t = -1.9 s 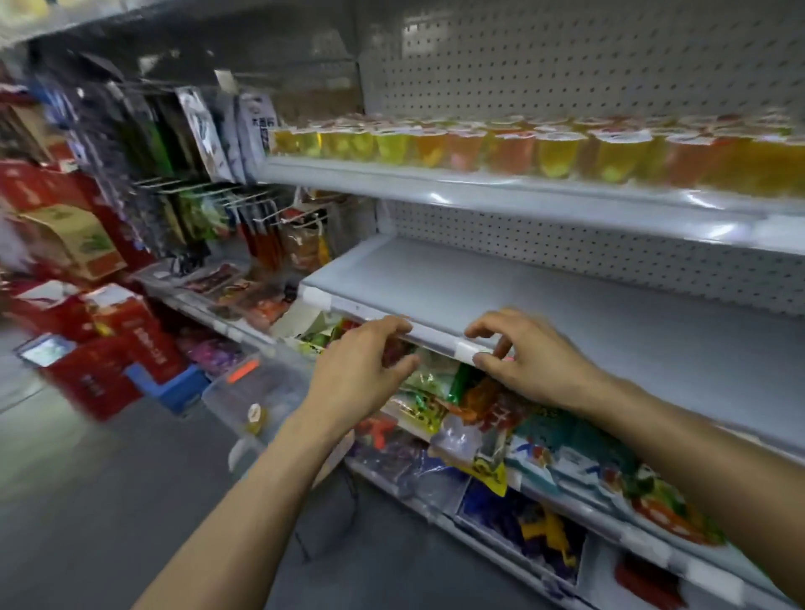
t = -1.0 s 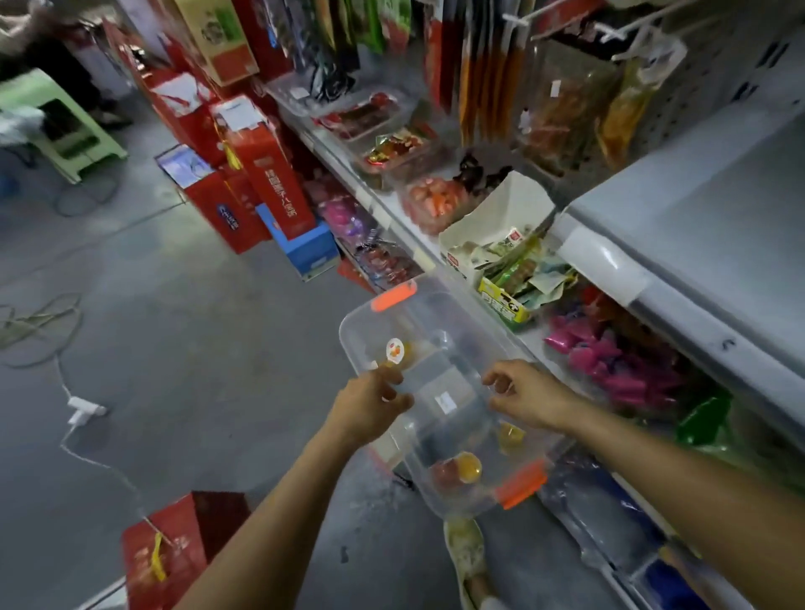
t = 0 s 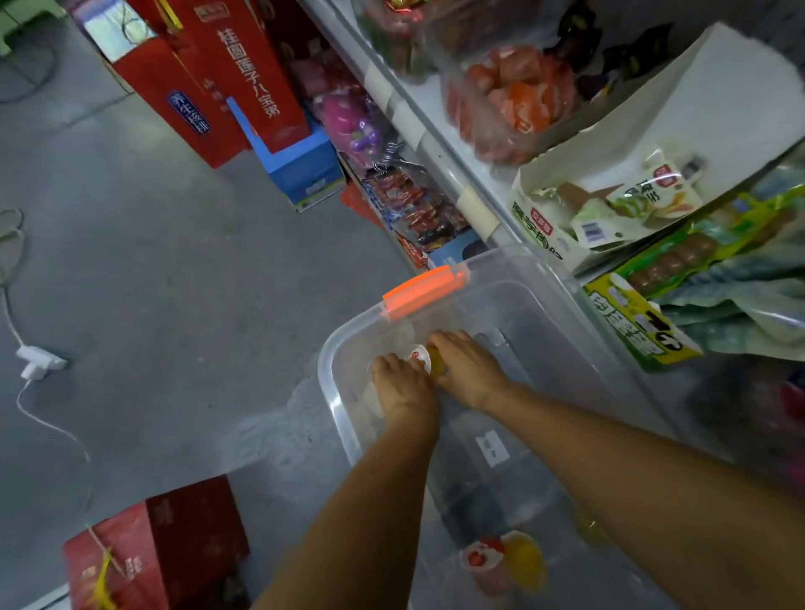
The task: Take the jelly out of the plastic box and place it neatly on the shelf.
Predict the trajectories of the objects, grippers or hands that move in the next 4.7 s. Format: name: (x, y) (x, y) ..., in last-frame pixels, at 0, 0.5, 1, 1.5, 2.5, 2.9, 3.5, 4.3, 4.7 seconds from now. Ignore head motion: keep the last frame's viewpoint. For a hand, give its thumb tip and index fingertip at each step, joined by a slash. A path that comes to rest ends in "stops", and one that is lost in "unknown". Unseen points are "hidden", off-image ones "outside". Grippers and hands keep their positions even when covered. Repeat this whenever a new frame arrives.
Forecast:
orange jelly cup: (426, 361) (485, 390) (618, 561) hidden hidden hidden hidden hidden hidden
left hand: (413, 397)/(407, 370) (440, 397)/(425, 359) (519, 589)/(501, 530) unknown
right hand: (428, 374)/(434, 350) (474, 406)/(487, 380) (586, 571)/(602, 519) unknown

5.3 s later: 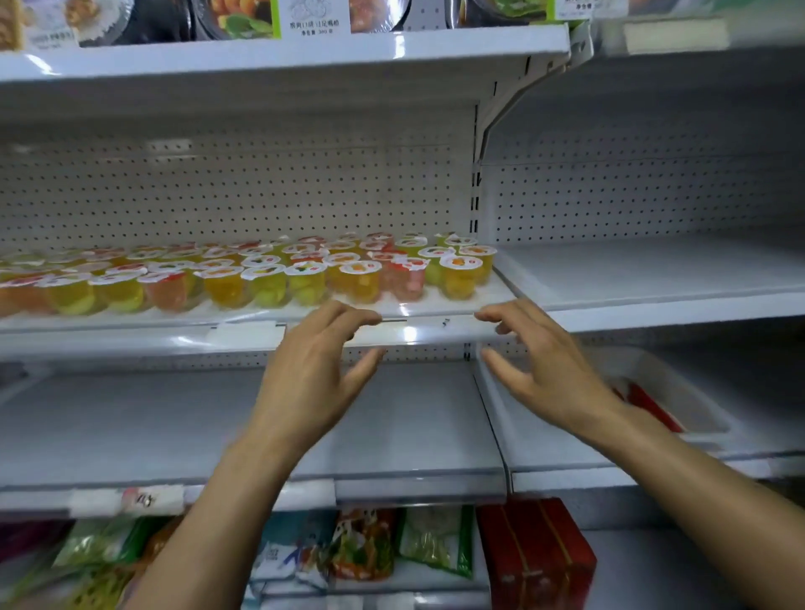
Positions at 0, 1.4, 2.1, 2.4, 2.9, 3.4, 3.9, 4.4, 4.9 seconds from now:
pink jelly cup: hidden hidden hidden hidden hidden outside outside outside (214, 508)
yellow-orange jelly cup: hidden hidden outside outside outside outside outside outside (227, 443)
yellow jelly cup: hidden hidden outside outside outside outside outside outside (303, 464)
left hand: (376, 350)/(376, 319) outside outside outside outside outside outside outside (212, 425)/(258, 463)
right hand: (483, 352)/(475, 318) outside outside outside outside outside outside outside (275, 465)/(304, 425)

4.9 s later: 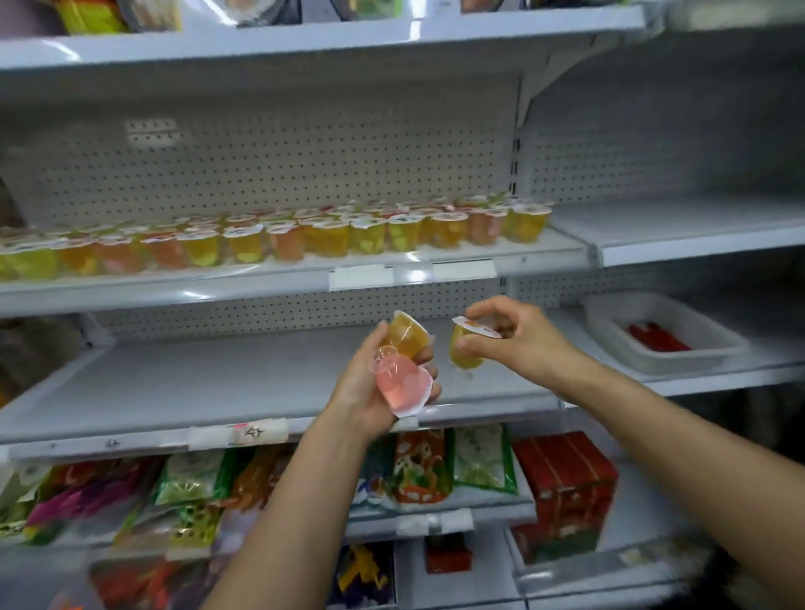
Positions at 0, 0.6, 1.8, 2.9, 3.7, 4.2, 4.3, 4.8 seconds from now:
pink jelly cup: (402, 381) (545, 250) (562, 161) (534, 145) (583, 194) (593, 198) stops
yellow-orange jelly cup: (406, 335) (545, 211) (572, 131) (561, 196) stops
yellow jelly cup: (470, 343) (619, 233) hidden hidden hidden hidden hidden hidden
left hand: (391, 324)/(430, 348) (529, 197)/(564, 221) (559, 117)/(573, 146) (519, 119)/(527, 136) (544, 143)/(539, 151) (565, 148)/(541, 134) (573, 157)/(545, 130) (436, 248)/(413, 207)
right hand: (454, 343)/(462, 320) (609, 234)/(611, 218) (576, 130)/(574, 114) (533, 156)/(528, 134) (572, 204)/(567, 196) (595, 173)/(594, 144) (600, 180)/(600, 147) (509, 234)/(501, 201)

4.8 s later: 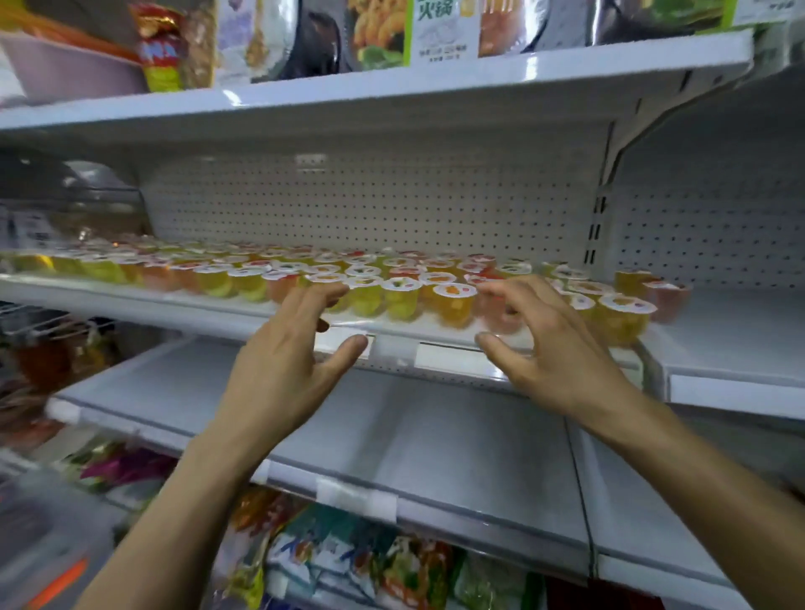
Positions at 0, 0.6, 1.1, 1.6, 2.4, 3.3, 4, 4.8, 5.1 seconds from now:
red-lidded pink jelly cup: hidden hidden hidden hidden (112, 248) (112, 248) (76, 239) (91, 242) (58, 237)
orange jelly cup: hidden hidden hidden hidden (85, 248) (85, 248) (79, 246) (83, 245) (44, 236)
left hand: (364, 340)/(349, 285) outside outside outside (72, 219)/(84, 213) (113, 242)/(124, 237) (62, 251)/(74, 235) (74, 251)/(91, 237) (30, 231)/(34, 233)
right hand: (479, 337)/(479, 290) (63, 336)/(69, 300) (8, 280)/(17, 258) (1, 256)/(11, 243) (102, 226)/(97, 217) (131, 244)/(127, 239) (81, 245)/(85, 237) (83, 240)/(95, 238) (44, 235)/(51, 235)

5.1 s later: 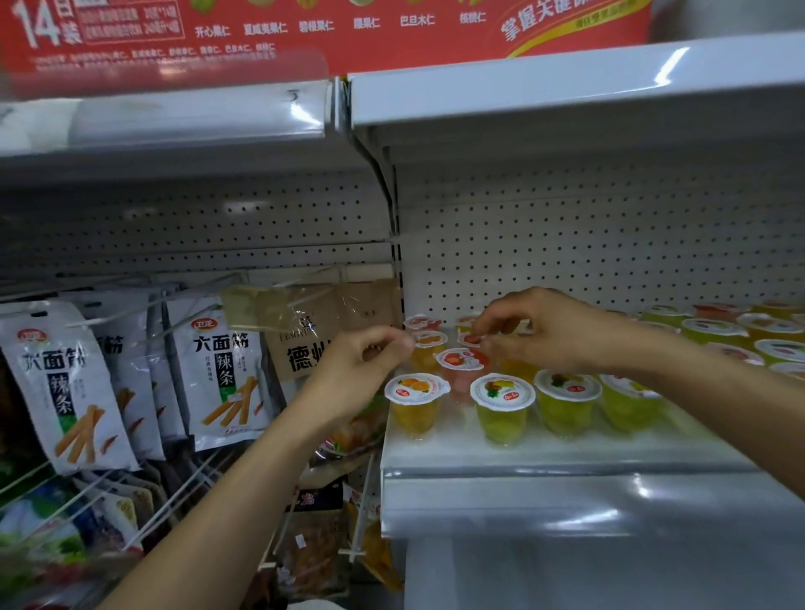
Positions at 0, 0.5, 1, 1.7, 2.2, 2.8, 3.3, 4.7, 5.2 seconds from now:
orange jelly cup: (416, 402) (416, 402) (415, 411) (427, 424) (425, 415) (425, 415) (425, 415) (424, 414) (440, 415)
pink jelly cup: (460, 370) (446, 374) (442, 375) (442, 375) (443, 368) (434, 365) (425, 371) stops
orange jelly cup: hidden hidden hidden hidden (517, 364) (484, 368) stops
left hand: (412, 339)/(420, 341) (412, 333)/(424, 350) (465, 379)/(424, 370) (463, 403)/(428, 371) (469, 378)/(450, 370) (445, 372)/(432, 368) (415, 304)/(427, 329) (440, 442)/(443, 390) (516, 463)/(505, 374)
right hand: (476, 345)/(467, 341) (464, 351)/(442, 362) (482, 378)/(480, 372) (488, 387)/(481, 366) (504, 360)/(508, 351) (490, 373)/(479, 361) (489, 321)/(498, 341) (482, 432)/(456, 384) (643, 402)/(620, 354)

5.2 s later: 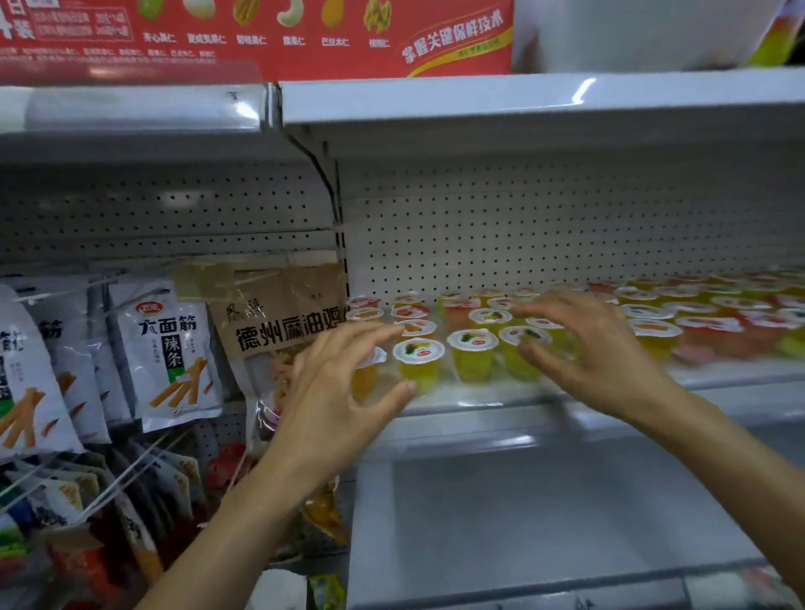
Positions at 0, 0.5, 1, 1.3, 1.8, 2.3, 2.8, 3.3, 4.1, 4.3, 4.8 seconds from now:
pink jelly cup: (459, 311) (459, 311) (459, 311) (459, 311) (459, 311) (461, 309) (448, 317) (443, 321) stops
green jelly cup: hidden hidden hidden hidden (519, 304) (509, 302) (495, 302) (500, 302) (492, 312) stops
left hand: (419, 386)/(413, 323) (505, 366)/(495, 311) (497, 374)/(493, 330) (499, 377)/(495, 332) (465, 266)/(466, 259) (468, 323)/(464, 303) (451, 323)/(450, 305) (464, 289)/(457, 283) (455, 298)/(448, 291) (454, 298)/(448, 291) (417, 284)/(420, 283)
right hand: (519, 344)/(509, 312) (537, 367)/(513, 339) (544, 374)/(515, 343) (537, 373)/(519, 345) (525, 274)/(509, 264) (511, 313)/(491, 301) (498, 306)/(486, 302) (507, 317)/(505, 302) (485, 295)/(476, 293) stops

